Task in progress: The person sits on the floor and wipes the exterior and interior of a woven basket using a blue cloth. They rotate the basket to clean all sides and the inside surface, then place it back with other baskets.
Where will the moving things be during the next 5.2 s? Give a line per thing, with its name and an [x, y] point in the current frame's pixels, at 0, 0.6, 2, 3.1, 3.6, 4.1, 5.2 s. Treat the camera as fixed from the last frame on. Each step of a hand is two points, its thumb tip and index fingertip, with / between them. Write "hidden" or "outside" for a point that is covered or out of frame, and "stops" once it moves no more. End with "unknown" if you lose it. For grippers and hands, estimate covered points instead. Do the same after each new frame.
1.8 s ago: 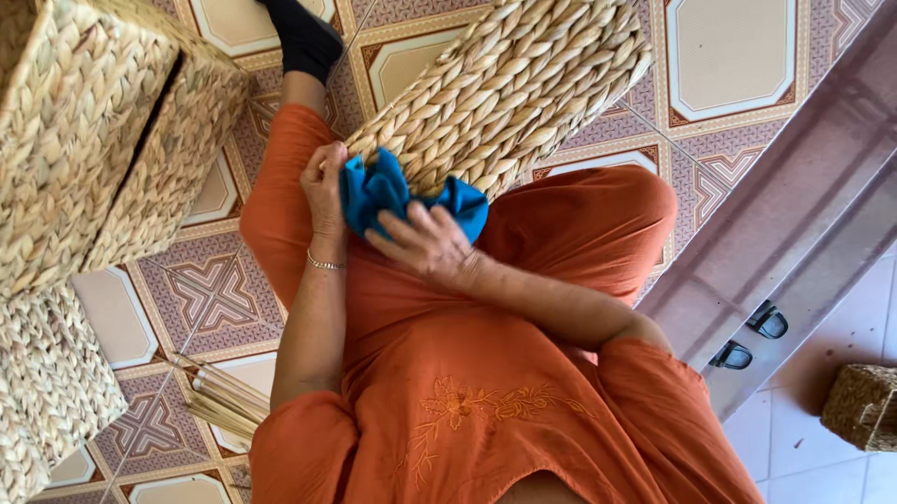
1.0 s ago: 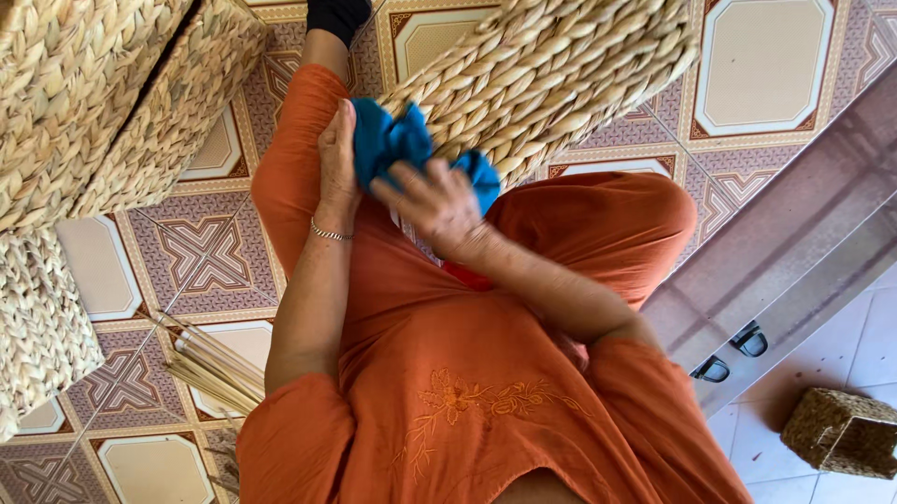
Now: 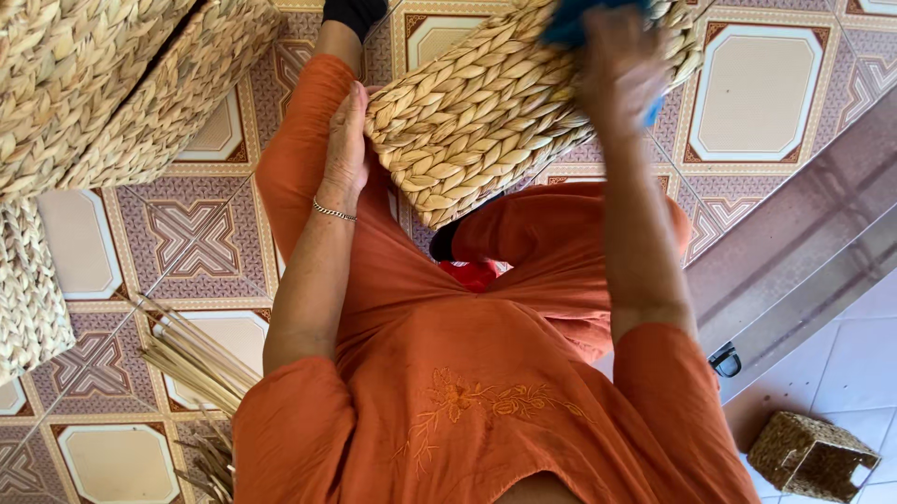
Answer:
blue cloth: [582, 25] [426, 156] [443, 139] [506, 28] [472, 117] outside [515, 121]
woven rectangular basket: [512, 105] [543, 80] [561, 63] [549, 64] [549, 57] [514, 74] [547, 67]
left hand: [356, 87]/[386, 94] [365, 82]/[380, 96] [369, 74]/[369, 99] [361, 74]/[372, 85] [363, 70]/[374, 82] [357, 74]/[373, 89] [359, 60]/[372, 78]
right hand: [600, 36]/[587, 23] [470, 181]/[433, 173] [461, 178]/[442, 168] [519, 70]/[497, 43] [486, 166]/[473, 144] [672, 23]/outside [521, 177]/[499, 150]

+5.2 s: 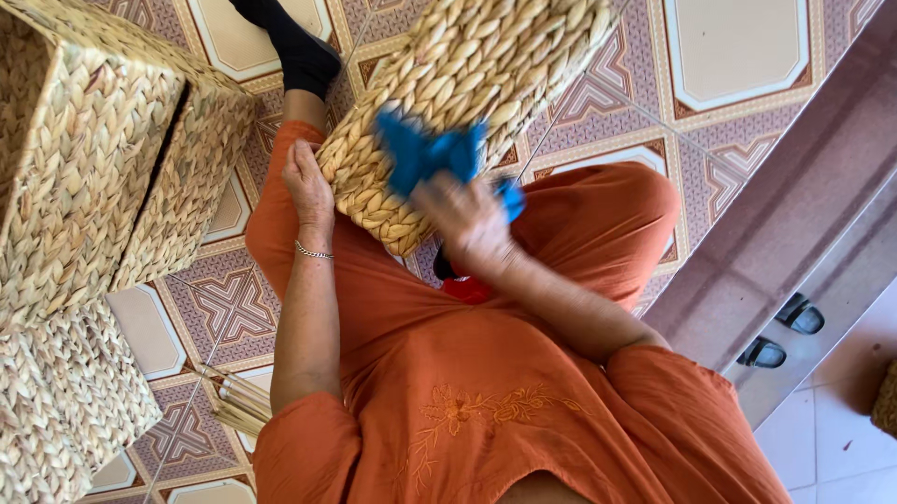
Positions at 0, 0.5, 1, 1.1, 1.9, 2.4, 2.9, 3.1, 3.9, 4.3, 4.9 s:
blue cloth: [437, 158] [569, 43] [609, 92] [620, 97] [500, 198] [562, 17] [417, 129] [521, 6] [491, 38] [440, 107] [406, 216]
woven rectangular basket: [469, 98] [445, 115] [465, 111] [469, 108] [484, 112] [478, 143] [482, 116] [459, 149] [448, 167] [456, 143] [472, 92]
left hand: [299, 141]/[318, 151] [313, 130]/[332, 141] [390, 61]/[375, 102] [380, 73]/[368, 113] [358, 144]/[364, 169] [358, 146]/[367, 166] [354, 136]/[363, 162] [355, 141]/[363, 167] [349, 139]/[358, 171] [340, 134]/[342, 173] [324, 121]/[331, 157]
right hand: [460, 205]/[428, 188] [583, 73]/[592, 42] [629, 57]/[628, 35] [641, 65]/[642, 42] [499, 270]/[484, 234] [564, 47]/[555, 24] [453, 149]/[422, 134] [507, 15]/outside [481, 93]/[463, 66] [467, 132]/[450, 109] [433, 258]/[395, 244]

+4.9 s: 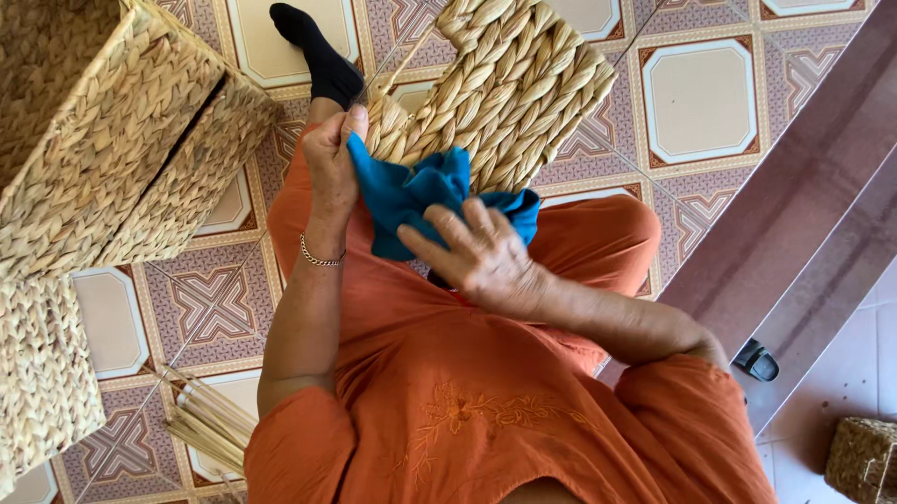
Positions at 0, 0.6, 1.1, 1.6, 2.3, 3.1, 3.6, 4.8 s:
blue cloth: [428, 199] [615, 79] [468, 99] [513, 114] [507, 107] [506, 102] [362, 155] [506, 162]
woven rectangular basket: [498, 98] [428, 87] [379, 98] [363, 112] [371, 143] [362, 155] [379, 147] [399, 151]
left hand: [357, 106]/[357, 143] [290, 94]/[317, 104] [288, 201]/[297, 174] [276, 201]/[253, 179] [274, 188]/[267, 174] [252, 188]/[266, 186] [265, 207]/[280, 208] [277, 187]/[308, 187]
right hand: [448, 244]/[415, 223] [662, 53]/[661, 25] [463, 147]/[479, 89] [502, 131]/[510, 108] [490, 128]/[498, 105] [496, 109]/[500, 89] [398, 196]/[390, 167] [502, 184]/[507, 161]

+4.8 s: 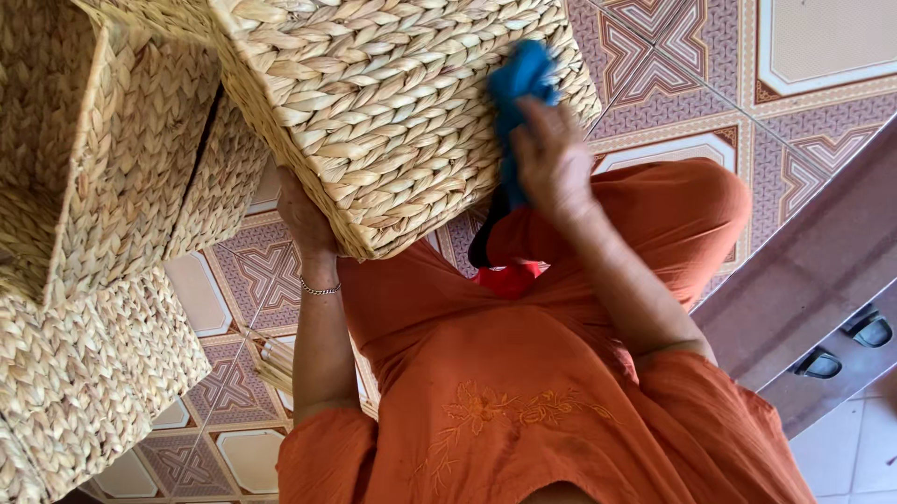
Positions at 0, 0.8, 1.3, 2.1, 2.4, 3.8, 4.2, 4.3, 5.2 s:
blue cloth: [521, 101] [487, 34] outside [438, 117] [571, 89] [634, 52] [598, 18] [478, 66] [567, 70]
woven rectangular basket: [399, 105] [376, 89] [371, 84] [385, 82] [391, 85] [472, 34] [469, 42] [482, 21] [466, 65]
left hand: [278, 175]/[314, 163] [266, 177]/[302, 168] [257, 169]/[295, 160] [271, 162]/[305, 149] [290, 162]/[289, 141] [408, 106]/[418, 85] [443, 67]/[455, 51] [390, 62]/[410, 44] [391, 105]/[438, 88]
right hand: [519, 128]/[522, 100] [490, 39]/[493, 10] outside [472, 141]/[460, 115] [569, 83]/[578, 56] [670, 35]/outside [537, 143]/outside [484, 180]/[467, 103] [592, 134]/[578, 89]

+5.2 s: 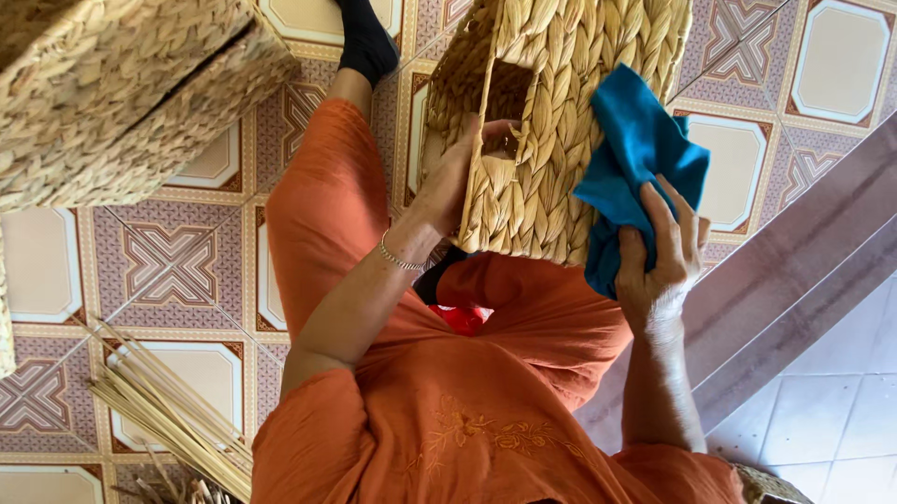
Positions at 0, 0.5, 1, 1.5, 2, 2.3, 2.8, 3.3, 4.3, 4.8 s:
blue cloth: [638, 168] [633, 174] [634, 176] [640, 175] [637, 178] [638, 177] [591, 206] [593, 94] [562, 85] [420, 136]
woven rectangular basket: [561, 126] [559, 132] [558, 132] [562, 132] [560, 135] [557, 141] [551, 134] [529, 124] [438, 79] [457, 73]
left hand: [478, 123]/[517, 130] [503, 124]/[518, 130] [508, 114]/[514, 119] [522, 135]/[529, 117] [525, 136]/[534, 123] [525, 134]/[540, 122] [477, 197]/[488, 183] [455, 140]/[471, 149] [298, 101]/[314, 103] [285, 98]/[304, 103]
right hand: [631, 221]/[643, 185] [617, 229]/[634, 197] [617, 234]/[634, 205] [623, 232]/[640, 202] [621, 235]/[638, 204] [621, 236]/[636, 204] [575, 266]/[581, 238] [611, 42]/[630, 36] [554, 102]/[561, 80] [429, 206]/[459, 161]

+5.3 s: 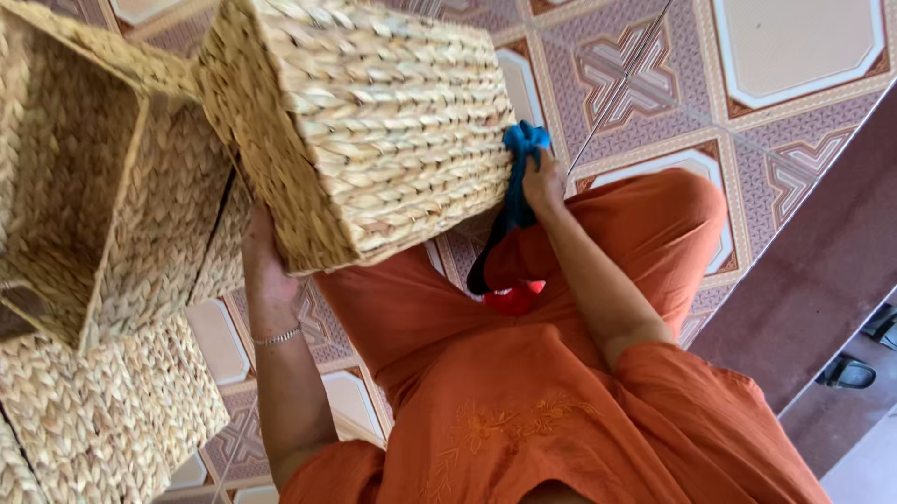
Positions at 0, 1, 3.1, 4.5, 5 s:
blue cloth: [523, 165] [547, 165] [557, 164] [511, 220] [619, 99]
woven rectangular basket: [364, 126] outside outside hidden hidden
woven rectangular basket: [98, 182] [98, 182] [191, 121] [605, 115] [559, 173]
left hand: [255, 209]/[285, 194] [399, 64]/[383, 52] [3, 68]/[5, 76] [463, 122]/[461, 144] [462, 128]/[459, 165]
right hand: [527, 150]/[534, 140] [563, 150]/[556, 145] [576, 139]/[562, 133] [530, 268]/[497, 260] [617, 156]/[605, 132]

